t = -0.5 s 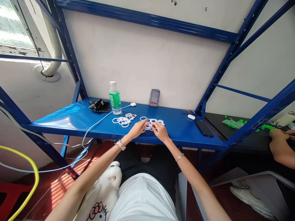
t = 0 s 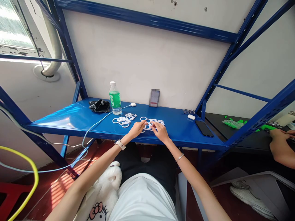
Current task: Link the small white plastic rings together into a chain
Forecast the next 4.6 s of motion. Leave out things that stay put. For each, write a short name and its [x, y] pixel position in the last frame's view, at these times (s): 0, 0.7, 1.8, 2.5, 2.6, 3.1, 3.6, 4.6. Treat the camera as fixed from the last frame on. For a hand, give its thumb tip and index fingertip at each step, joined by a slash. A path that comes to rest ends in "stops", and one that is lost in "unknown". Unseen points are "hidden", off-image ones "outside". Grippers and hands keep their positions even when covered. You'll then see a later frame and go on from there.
left hand: [147, 122]/[148, 125] [150, 128]/[150, 122] stops
right hand: [151, 127]/[149, 123] [151, 127]/[150, 125] [151, 126]/[150, 124] [151, 127]/[150, 126] [151, 127]/[150, 126] [151, 127]/[150, 127] stops

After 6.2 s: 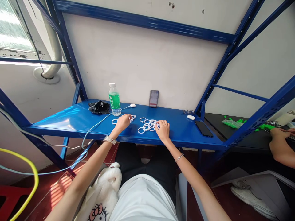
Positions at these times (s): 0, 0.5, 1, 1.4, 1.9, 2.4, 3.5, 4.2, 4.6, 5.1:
small white ring: hidden [131, 118] [130, 117] [131, 119] [134, 121] [136, 122] [144, 125] [150, 120] [159, 119] [138, 121]
left hand: [129, 118]/[132, 119] [133, 115]/[133, 114] [131, 114]/[130, 113] [132, 115]/[131, 115] [136, 117]/[136, 117] [138, 117]/[138, 118] [145, 117]/[144, 117] [141, 118]/[142, 116] [141, 120]/[143, 118] [128, 111]/[127, 109]
right hand: [157, 123]/[156, 124] [156, 124]/[155, 124] [156, 124]/[154, 125] [156, 125]/[154, 125] [155, 125]/[154, 125] [155, 125]/[154, 125] [146, 127]/[148, 130] [153, 121]/[152, 124] [159, 118]/[157, 122] [139, 120]/[142, 124]

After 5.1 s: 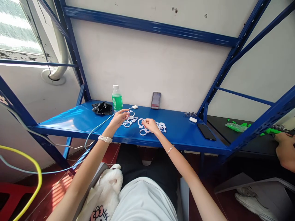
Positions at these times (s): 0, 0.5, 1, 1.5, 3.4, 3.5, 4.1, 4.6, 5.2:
small white ring: [140, 122] [135, 116] [148, 124] [150, 124] [156, 125] [157, 125] [151, 125] stops
left hand: [130, 113]/[129, 110] [135, 115]/[133, 113] [149, 123]/[147, 122] [150, 123]/[148, 129] unknown
right hand: [141, 121]/[143, 126] [137, 118]/[136, 116] [149, 122]/[149, 125] [153, 124]/[150, 123] [156, 123]/[154, 124] [156, 123]/[154, 124] [153, 126]/[151, 125] [153, 127]/[151, 126] [154, 127]/[151, 128]

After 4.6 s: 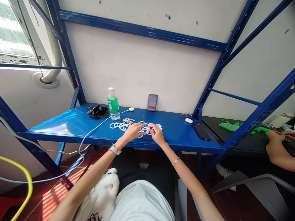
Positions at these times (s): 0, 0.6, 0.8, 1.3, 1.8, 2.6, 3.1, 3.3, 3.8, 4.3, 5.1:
small white ring: [147, 126] [148, 126] [148, 127] [148, 126] [156, 128] hidden hidden hidden hidden hidden hidden
small white ring: hidden hidden hidden hidden hidden hidden [128, 124] [128, 123] [128, 121] [132, 120] [147, 127]
left hand: [147, 132]/[147, 125] [148, 133]/[148, 126] [148, 133]/[148, 126] [147, 132]/[148, 123] [128, 126]/[128, 126] [126, 131]/[128, 129] [128, 126]/[126, 129] [128, 125]/[127, 128] [127, 122]/[129, 123] [132, 120]/[134, 120] [146, 128]/[148, 127]
right hand: [149, 129]/[147, 128] [150, 129]/[148, 131] [150, 129]/[147, 131] [150, 128]/[148, 128] [154, 126]/[154, 128] [155, 126]/[154, 128] [155, 127]/[153, 128] [155, 127]/[153, 127] [155, 127]/[153, 128] [154, 127]/[152, 127] [148, 129]/[146, 130]

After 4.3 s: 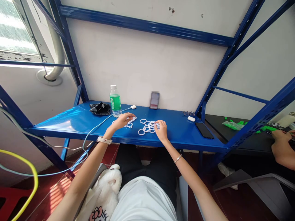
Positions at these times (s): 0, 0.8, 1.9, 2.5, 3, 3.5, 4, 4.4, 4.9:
small white ring: [134, 118] [149, 125] stops
left hand: [134, 118]/[136, 118] [148, 126]/[150, 124] [147, 124]/[146, 127] [147, 124]/[146, 128] [148, 125]/[147, 127] [149, 130]/[150, 123] stops
right hand: [156, 124]/[154, 124] [150, 127]/[148, 128] stops

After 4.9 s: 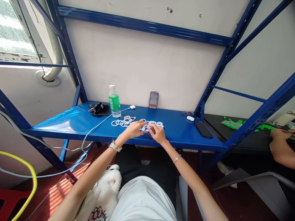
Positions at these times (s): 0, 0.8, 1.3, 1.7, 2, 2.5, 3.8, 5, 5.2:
small white ring: [148, 126] [148, 127] [149, 127] [149, 127] [149, 126] [158, 125] hidden hidden hidden
small white ring: hidden hidden hidden hidden hidden [132, 122] [146, 126] stops
left hand: [148, 131]/[148, 125] [148, 131]/[148, 125] [148, 131]/[148, 125] [148, 131]/[149, 126] [149, 131]/[149, 125] [133, 125]/[133, 124] [145, 127]/[146, 127] [147, 130]/[147, 123] [147, 131]/[148, 123]
right hand: [149, 129]/[148, 127] [149, 129]/[149, 129] [150, 128]/[149, 130] [150, 128]/[150, 131] [149, 129]/[149, 129] [157, 122]/[157, 124] [148, 129]/[145, 126] [150, 127]/[148, 126] [150, 127]/[149, 124]

